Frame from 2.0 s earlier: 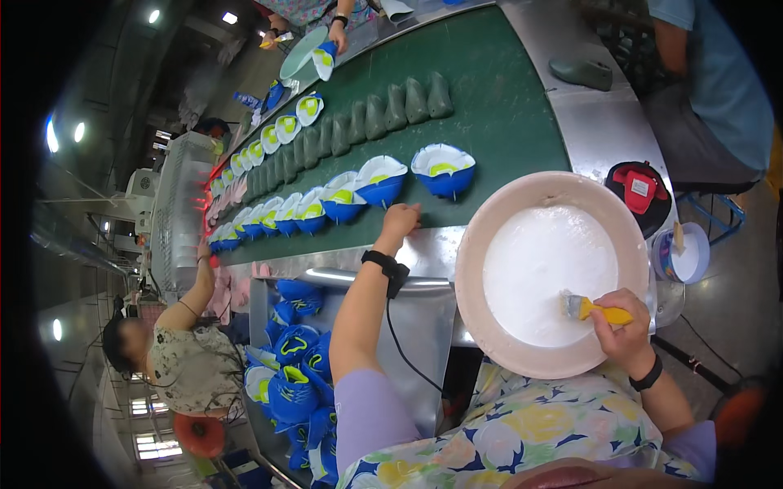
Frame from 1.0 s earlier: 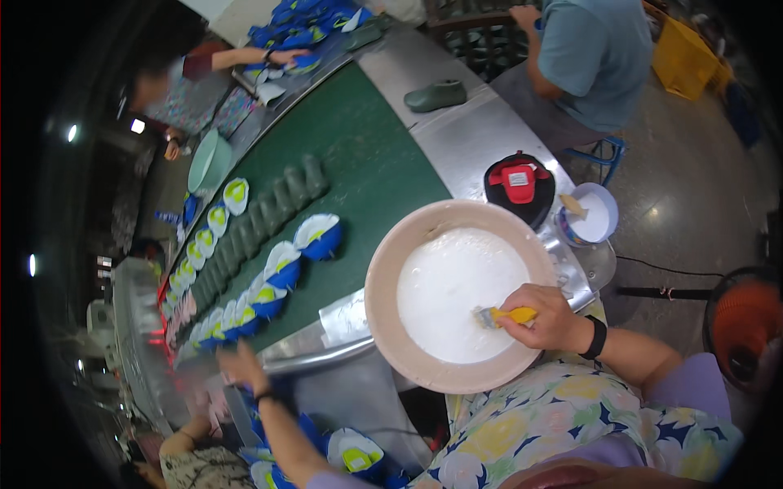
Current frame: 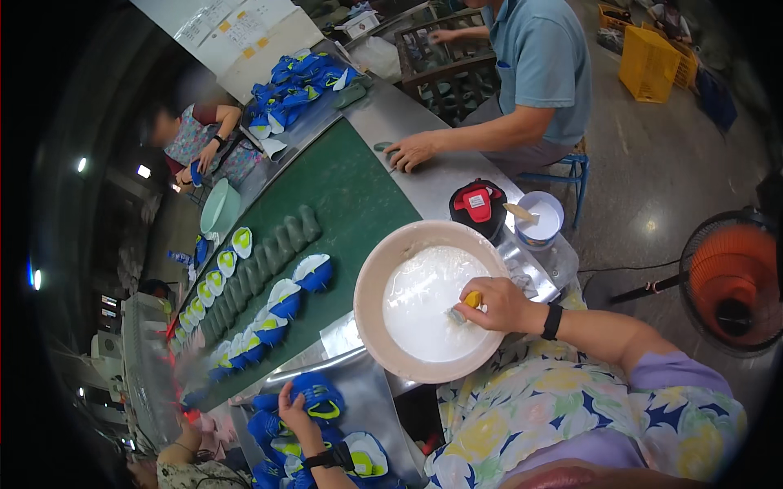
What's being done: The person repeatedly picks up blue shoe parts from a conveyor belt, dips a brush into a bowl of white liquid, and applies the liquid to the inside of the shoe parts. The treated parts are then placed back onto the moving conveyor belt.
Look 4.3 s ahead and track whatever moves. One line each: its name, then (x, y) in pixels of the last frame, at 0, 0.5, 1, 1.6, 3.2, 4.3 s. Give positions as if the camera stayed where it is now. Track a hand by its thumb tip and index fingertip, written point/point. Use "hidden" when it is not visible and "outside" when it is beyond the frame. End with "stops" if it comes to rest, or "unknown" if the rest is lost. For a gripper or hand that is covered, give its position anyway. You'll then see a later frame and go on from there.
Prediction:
yellow-handled brush: (465, 307) (460, 301) (459, 299) (431, 328) (417, 300) (418, 247)
blue shoe upper with green tongue: (318, 397) (371, 405) (369, 404) (335, 373) (397, 343) (380, 303)
left hand: (304, 397)/(293, 381) (356, 417)/(355, 397) (362, 411)/(363, 399) (319, 384)/(312, 365) (380, 327)/(408, 323) (350, 292)/(359, 280)
right hand: (461, 310)/(469, 301) (460, 306)/(467, 292) (465, 300)/(468, 285) (439, 336)/(435, 325) (423, 315)/(414, 298) (411, 256)/(421, 241)

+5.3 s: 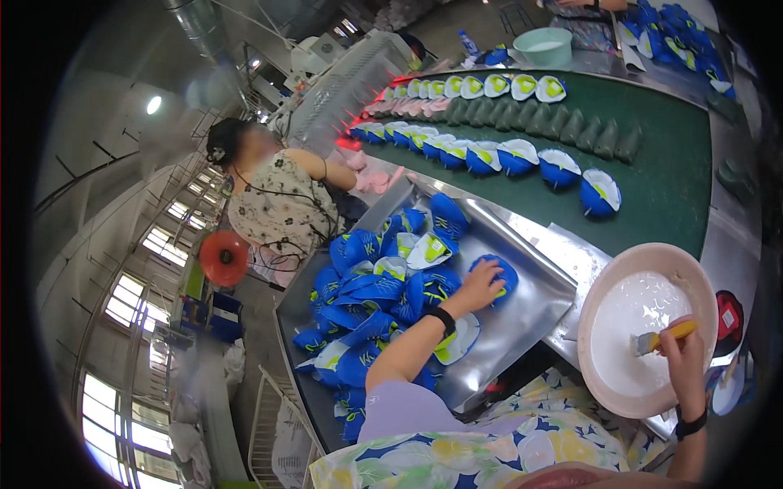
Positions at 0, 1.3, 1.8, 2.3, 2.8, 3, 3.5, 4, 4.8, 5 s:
yellow-handled brush: (661, 337) (704, 305) (679, 325) (662, 338) (700, 319) (690, 305) (686, 339) (684, 361) (657, 351) (663, 350)
blue shoe upper with green tongue: (493, 279) (648, 321) (683, 321) (634, 360) (657, 356) (653, 330) (618, 200) (609, 204) stops
blue shoe upper with green tongue: hidden hidden hidden hidden hidden hidden hidden hidden (522, 277) (534, 287)
left hand: (500, 285)/(501, 268) (591, 269)/(607, 254) (604, 265)/(614, 238) (602, 285)/(619, 311) (612, 279)/(626, 277) (602, 257)/(615, 248) (597, 204)/(599, 188) (480, 197)/(465, 175) (533, 293)/(542, 280) (517, 275)/(512, 271)
right hand: (666, 333)/(670, 331) (695, 311)/(707, 306) (691, 315)/(687, 316) (648, 355)/(662, 340) (686, 328)/(699, 318) (679, 310)/(694, 306) (692, 338)/(696, 339) (693, 356)/(699, 354) (659, 349)/(666, 347) (663, 351)/(669, 347)

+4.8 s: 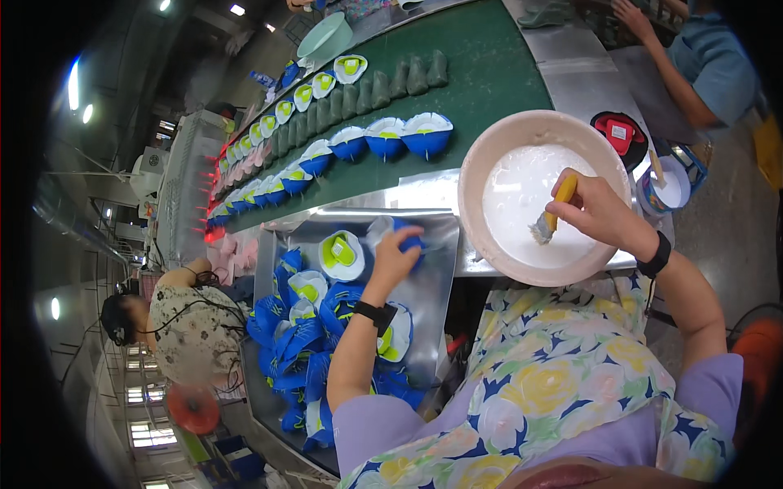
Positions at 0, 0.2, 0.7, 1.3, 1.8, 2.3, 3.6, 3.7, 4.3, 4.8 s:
yellow-handled brush: (554, 208) (560, 203) (533, 230) (560, 145) (568, 172) (538, 210) (578, 186) (578, 188) (596, 189) (598, 194)
blue shoe upper with green tongue: (399, 243) (415, 244) (421, 264) (490, 209) (502, 172) (522, 225) (517, 196) (516, 195) (443, 134) (442, 127)
blue shoe upper with green tongue: (341, 254) (341, 254) (341, 254) (341, 254) (341, 254) (341, 254) (341, 254) (341, 254) (341, 254) (364, 257)
left hand: (419, 249)/(418, 233) (391, 244)/(385, 244) (403, 267)/(408, 250) (444, 206)/(446, 182) (442, 194)/(435, 169) (485, 202)/(494, 192) (470, 174)/(479, 161) (465, 175)/(474, 161) (435, 151)/(422, 139) (356, 236)/(330, 230)
right hand: (554, 205)/(561, 198) (560, 203)/(565, 196) (535, 238)/(535, 225) (552, 154)/(561, 139) (568, 160)/(574, 167) (550, 221)/(538, 213) (576, 194)/(574, 180) (578, 198)/(576, 185) (604, 191)/(605, 182) (603, 191)/(605, 185)

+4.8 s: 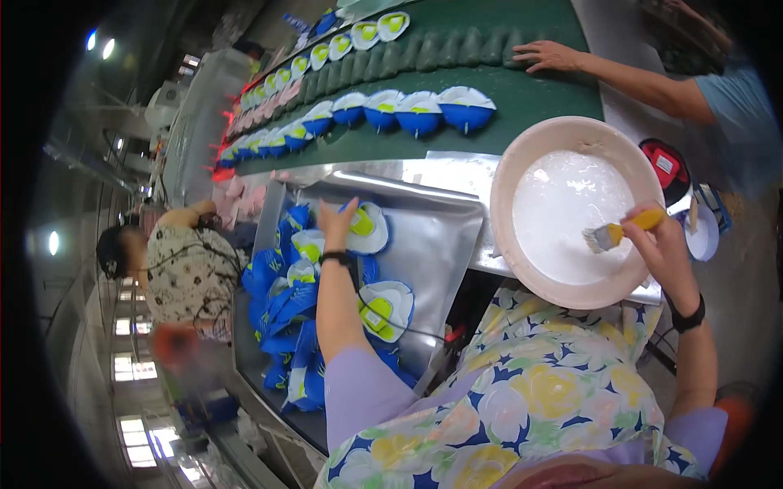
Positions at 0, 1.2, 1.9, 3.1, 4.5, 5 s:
yellow-handled brush: (621, 229) (648, 203) (642, 190) (653, 206) (653, 227) (580, 219)
blue shoe upper with green tongue: (363, 227) (444, 198) (573, 182) (545, 220) (496, 107) (496, 107)
blue shoe upper with green tongue: hidden hidden (366, 273) (366, 273) (366, 273) (395, 270)
left hand: (360, 203)/(334, 192) (418, 204)/(413, 174) (517, 179)/(512, 147) (518, 193)/(530, 176) (450, 146)/(438, 118) (371, 280)/(385, 255)
right hand: (628, 228)/(631, 221) (641, 209)/(645, 197) (646, 178)/(644, 185) (646, 209)/(650, 196) (662, 218)/(663, 215) (576, 231)/(579, 220)

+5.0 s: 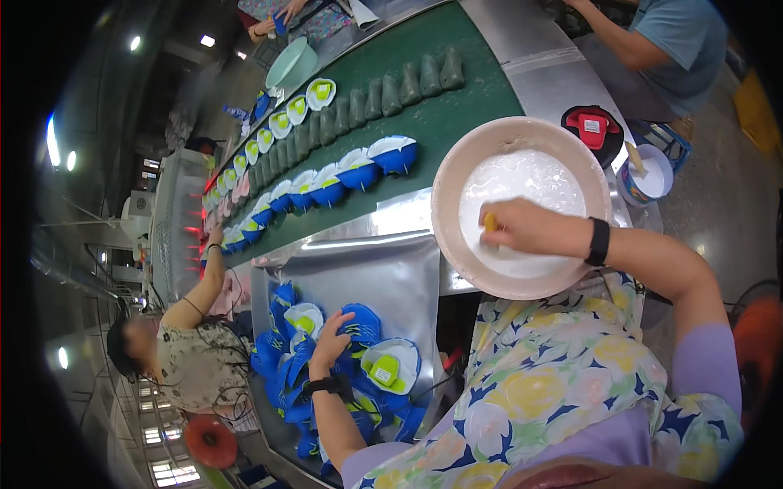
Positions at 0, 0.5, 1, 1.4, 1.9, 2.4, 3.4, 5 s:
yellow-handled brush: (492, 229) (511, 252) (565, 188) (558, 136) (551, 185) (563, 175) (559, 184) (583, 203)
blue shoe upper with green tongue: (358, 328) (351, 314) (381, 229) (469, 215) (478, 184) (476, 228) (466, 211) (432, 148)
left hand: (345, 342)/(351, 317) (335, 316)/(338, 301) (360, 237)/(353, 214) (433, 213)/(431, 188) (447, 197)/(426, 165) (450, 208)/(483, 211) (440, 200)/(441, 181) (372, 303)/(359, 294)
right hand: (490, 242)/(493, 230) (515, 265)/(514, 251) (560, 194)/(564, 183) (556, 141)/(557, 129) (548, 168)/(553, 177) (565, 197)/(566, 175) (560, 200)/(559, 187) (582, 208)/(588, 203)

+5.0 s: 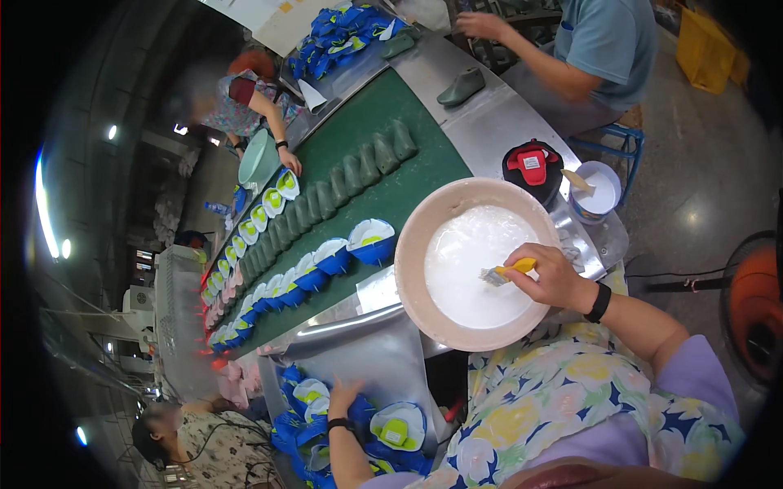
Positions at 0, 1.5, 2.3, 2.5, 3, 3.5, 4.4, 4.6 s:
yellow-handled brush: (508, 270) (468, 269) (470, 220) (478, 213) (484, 251) (464, 273) (489, 237) (465, 217)
blue shoe upper with green tongue: hidden (328, 383) (418, 293) (418, 275) (416, 270) (447, 310) (428, 286) (435, 284)
left hand: (359, 386)/(347, 379) (322, 389)/(308, 376) (402, 304)/(398, 280) (400, 293)/(392, 268) (398, 282)/(380, 259) (421, 284)/(453, 283) (395, 276)/(404, 258) (395, 276)/(404, 258)
right hand: (507, 276)/(514, 268) (464, 276)/(469, 263) (472, 227)/(471, 206) (471, 221)/(480, 205) (477, 240)/(487, 240) (468, 288)/(461, 271) (485, 250)/(485, 232) (464, 229)/(471, 210)

